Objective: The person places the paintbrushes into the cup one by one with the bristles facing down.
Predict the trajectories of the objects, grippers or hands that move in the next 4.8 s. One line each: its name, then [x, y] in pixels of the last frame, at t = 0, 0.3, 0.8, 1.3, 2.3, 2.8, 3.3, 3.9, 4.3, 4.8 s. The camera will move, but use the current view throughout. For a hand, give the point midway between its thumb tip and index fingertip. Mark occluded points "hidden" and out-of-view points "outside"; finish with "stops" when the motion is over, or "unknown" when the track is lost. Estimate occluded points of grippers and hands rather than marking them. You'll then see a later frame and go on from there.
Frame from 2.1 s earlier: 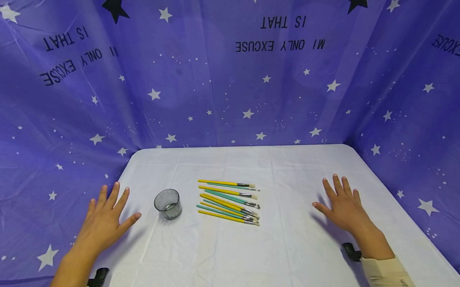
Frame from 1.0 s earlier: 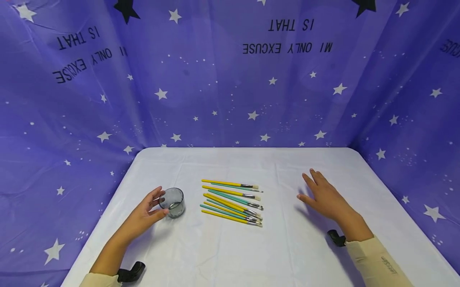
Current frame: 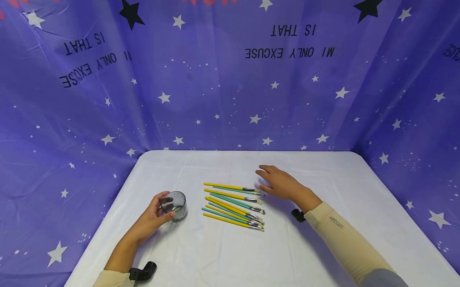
wide yellow paintbrush: [232, 187] [232, 187] [232, 187] [230, 188] [231, 186] [221, 180] [205, 176] [188, 164] [180, 180] [180, 185]
right hand: [258, 180] [244, 180] [225, 181] [212, 183] [211, 182] [203, 168] [198, 155] [192, 143] [184, 161] [181, 169]

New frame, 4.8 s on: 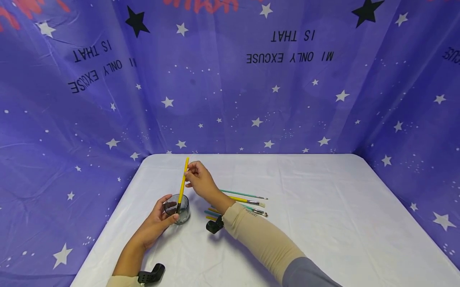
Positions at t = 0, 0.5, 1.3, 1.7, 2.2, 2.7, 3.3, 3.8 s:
thin teal paintbrush: [242, 195] [242, 195] [239, 193] [240, 194] [239, 194] [237, 189] [214, 180] [197, 173]
right hand: [184, 171] [199, 179] [224, 190] [224, 192] [225, 192] [221, 186] [205, 168] [196, 154]

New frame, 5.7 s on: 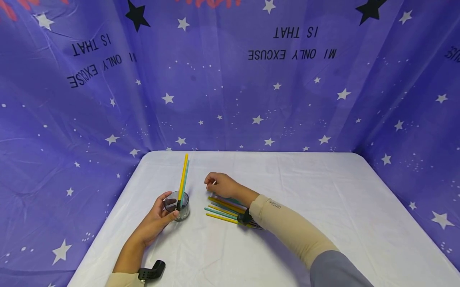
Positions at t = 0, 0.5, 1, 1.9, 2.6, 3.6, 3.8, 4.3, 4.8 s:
wide yellow paintbrush: [235, 196] [236, 196] [235, 196] [217, 183] [196, 166] [186, 184] stops
right hand: [205, 187] [217, 190] [218, 193] [202, 172] [194, 147] [187, 172] [189, 178] [206, 188] [219, 195]

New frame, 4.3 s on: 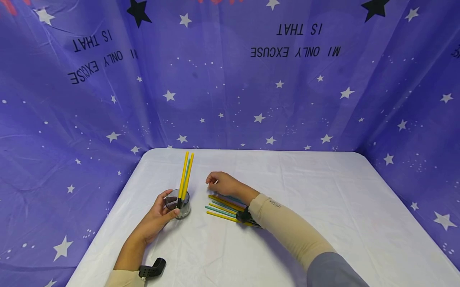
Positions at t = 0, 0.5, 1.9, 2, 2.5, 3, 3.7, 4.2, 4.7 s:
teal paintbrush: hidden [240, 200] [240, 201] [240, 201] [238, 196] [232, 190] [205, 175] [193, 175] [187, 187]
right hand: [207, 186] [220, 193] [222, 195] [222, 195] [220, 190] [214, 176] [205, 152] [199, 153] [191, 172]

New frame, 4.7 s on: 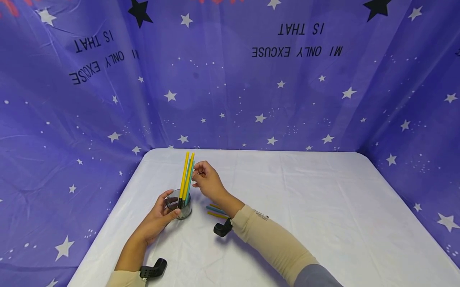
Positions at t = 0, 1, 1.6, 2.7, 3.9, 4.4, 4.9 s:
teal paintbrush: hidden [239, 205] [239, 205] [223, 187] [193, 181] [191, 186] [191, 186]
right hand: [193, 172] [224, 197] [225, 200] [214, 177] [196, 167] [195, 178] [211, 190]

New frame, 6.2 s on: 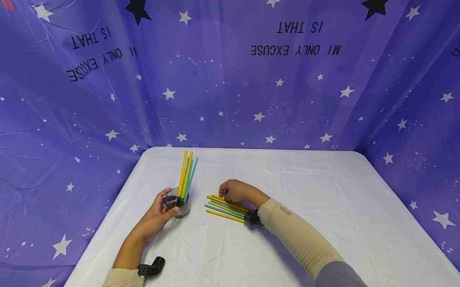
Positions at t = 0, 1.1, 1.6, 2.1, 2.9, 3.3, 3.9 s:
slim yellow paintbrush: [236, 205] [222, 191] [204, 179] [195, 169] [189, 185] stops
right hand: [223, 200] [212, 181] [201, 161] [200, 153] [195, 180] [206, 189] [221, 199]

